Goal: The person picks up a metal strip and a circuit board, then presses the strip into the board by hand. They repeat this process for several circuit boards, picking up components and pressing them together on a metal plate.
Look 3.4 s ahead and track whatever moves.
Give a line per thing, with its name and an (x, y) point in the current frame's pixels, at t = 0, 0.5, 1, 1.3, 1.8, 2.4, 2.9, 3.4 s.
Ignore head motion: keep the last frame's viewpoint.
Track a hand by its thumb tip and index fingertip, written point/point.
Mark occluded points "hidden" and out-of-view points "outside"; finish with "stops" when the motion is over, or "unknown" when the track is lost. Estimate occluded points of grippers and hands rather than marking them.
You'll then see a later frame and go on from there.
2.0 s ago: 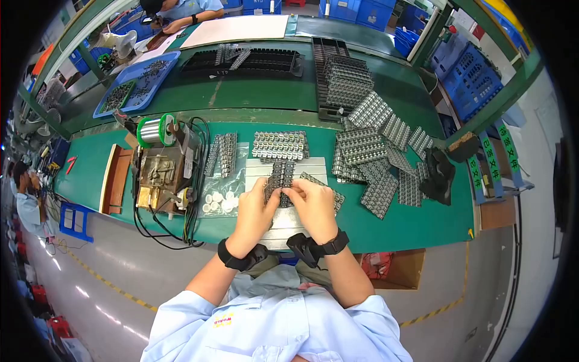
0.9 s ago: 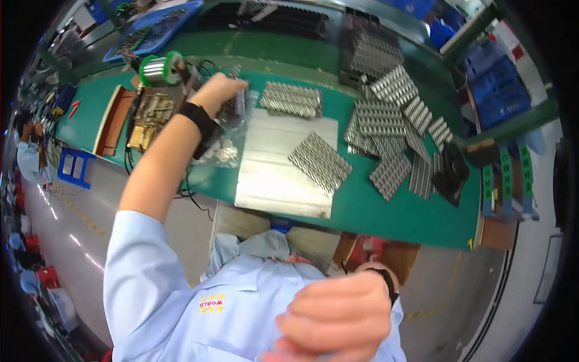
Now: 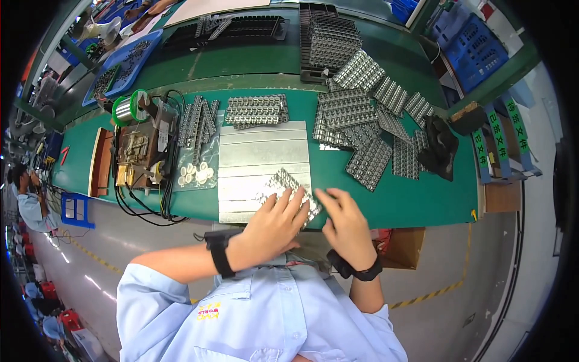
circuit board panel: (289, 195) (253, 187) (252, 170) (249, 172) (251, 170) (261, 168) (262, 166) (266, 163)
left hand: (294, 238)/(304, 204) (246, 193)/(252, 174) (242, 175)/(244, 162) (245, 176)/(246, 165) (246, 175)/(245, 162) (258, 172)/(259, 155) (258, 168)/(259, 155) (268, 163)/(268, 149)
right hand: (330, 217)/(323, 193) (275, 195)/(267, 162) (254, 171)/(254, 161) (257, 174)/(253, 163) (257, 172)/(255, 162) (271, 172)/(268, 159) (268, 169)/(268, 157) (279, 164)/(278, 151)

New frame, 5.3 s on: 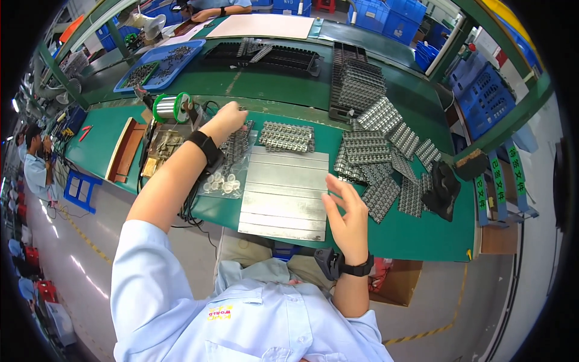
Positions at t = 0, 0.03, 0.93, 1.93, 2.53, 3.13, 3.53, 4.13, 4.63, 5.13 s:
circuit board panel: (286, 137) (286, 137) (302, 143) (284, 205) (284, 205) (286, 204) (288, 198) stops
circuit board panel: hidden hidden (301, 152) (305, 175) stops
left hand: (250, 114)/(246, 115) (244, 112)/(240, 113) (304, 168)/(318, 125) (272, 206)/(276, 193) (273, 207)/(277, 193) (274, 205)/(276, 192) (277, 204)/(276, 191) (278, 208)/(274, 201) (283, 201)/(290, 185) (280, 199)/(286, 186)
right hand: (324, 196)/(327, 176) (326, 199)/(329, 178) (330, 210)/(336, 190) (285, 208)/(287, 196) (286, 207)/(289, 197) (286, 204)/(291, 196) (286, 209)/(296, 190) (286, 208)/(296, 197) (290, 204)/(296, 189) (294, 201)/(295, 189)

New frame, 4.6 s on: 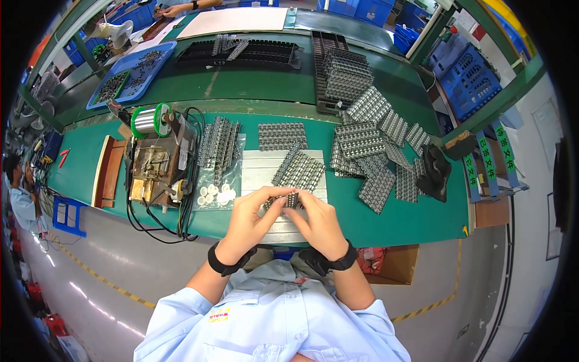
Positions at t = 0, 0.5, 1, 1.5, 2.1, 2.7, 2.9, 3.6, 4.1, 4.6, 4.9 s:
circuit board panel: (285, 201) (288, 203) (288, 201) (278, 197) (224, 138) hidden hidden hidden hidden hidden hidden
circuit board panel: (301, 173) (301, 173) (301, 173) (301, 173) (301, 173) (301, 173) (301, 173) (298, 180) (309, 198) (292, 196) (287, 194)
narrow circuit board strip: (286, 163) (286, 163) (286, 163) (286, 163) (286, 163) (292, 154) (289, 156) (232, 134) stops
left hand: (283, 207)/(289, 190) (279, 205)/(284, 192) (280, 204)/(284, 192) (288, 198)/(276, 169) (243, 110)/(226, 106) (286, 164)/(274, 153) (285, 168)/(273, 159) (283, 170)/(272, 157) (285, 187)/(286, 194) (285, 203)/(288, 185) (280, 202)/(282, 186)

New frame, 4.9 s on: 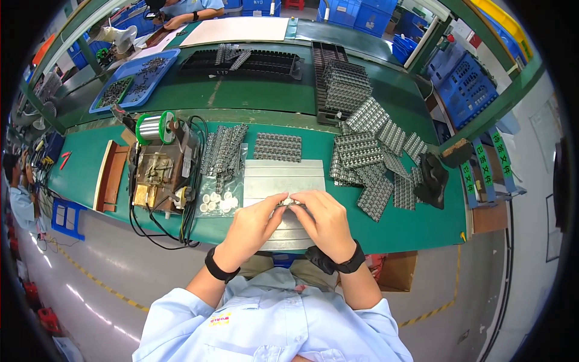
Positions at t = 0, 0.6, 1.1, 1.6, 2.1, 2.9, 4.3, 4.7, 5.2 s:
circuit board panel: (289, 203) (289, 192) (300, 197) (300, 195) (302, 198) (304, 196) (289, 183) (263, 179) (217, 142)
left hand: (282, 211)/(284, 195) (281, 201)/(280, 188) (294, 200)/(296, 182) (288, 200)/(291, 186) (295, 201)/(300, 187) (296, 201)/(296, 186) (305, 180)/(296, 174) (273, 136)/(265, 141) (224, 106)/(211, 121)
right hand: (295, 208)/(296, 198) (291, 199)/(294, 189) (302, 200)/(302, 190) (298, 201)/(300, 189) (306, 203)/(304, 190) (301, 201)/(306, 189) (291, 203)/(294, 185) (294, 205)/(297, 185) (316, 221)/(316, 206)

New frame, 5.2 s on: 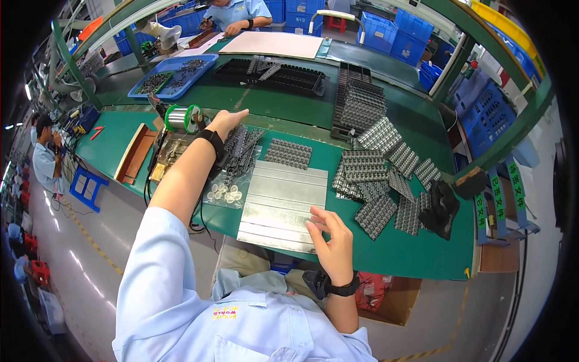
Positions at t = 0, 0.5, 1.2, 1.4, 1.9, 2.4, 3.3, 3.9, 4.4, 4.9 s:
circuit board panel: (289, 154) (298, 155) (305, 124) (306, 174) (275, 204) (278, 208) (288, 211) (283, 206) (284, 202) (287, 200)
left hand: (249, 111)/(236, 123) (301, 168)/(300, 149) (304, 119)/(300, 118) (298, 155)/(305, 153) (274, 212)/(277, 196) (275, 214)/(279, 197) (275, 220)/(272, 208) (277, 205)/(283, 191) (279, 204)/(285, 193) (281, 201)/(283, 188)
right hand: (309, 225)/(312, 210) (307, 233)/(310, 219) (310, 231)/(315, 214) (331, 204)/(347, 188) (284, 214)/(286, 202) (286, 214)/(288, 204) (284, 221)/(309, 197) (287, 216)/(297, 200) (290, 204)/(294, 195) (295, 208)/(299, 198)

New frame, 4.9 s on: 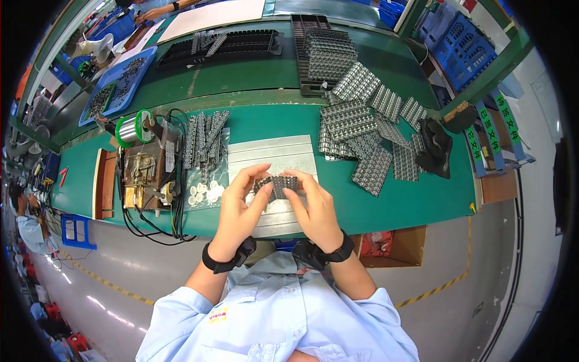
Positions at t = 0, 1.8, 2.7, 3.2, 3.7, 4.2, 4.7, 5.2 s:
circuit board panel: (276, 186) (279, 184) (254, 180) (242, 174) (204, 141) (206, 145) (212, 146) (217, 144)
left hand: (268, 185)/(266, 170) (279, 188)/(275, 180) (259, 178)/(263, 170) (238, 149)/(244, 155) (200, 123)/(196, 124) (202, 127)/(191, 132) (218, 117)/(193, 133) (224, 117)/(202, 135)
right hand: (286, 188)/(287, 176) (290, 191)/(293, 182) (267, 195)/(270, 183) (260, 197)/(257, 177) (223, 121)/(225, 122) (204, 127)/(212, 135) (215, 127)/(213, 132) (216, 127)/(211, 129)

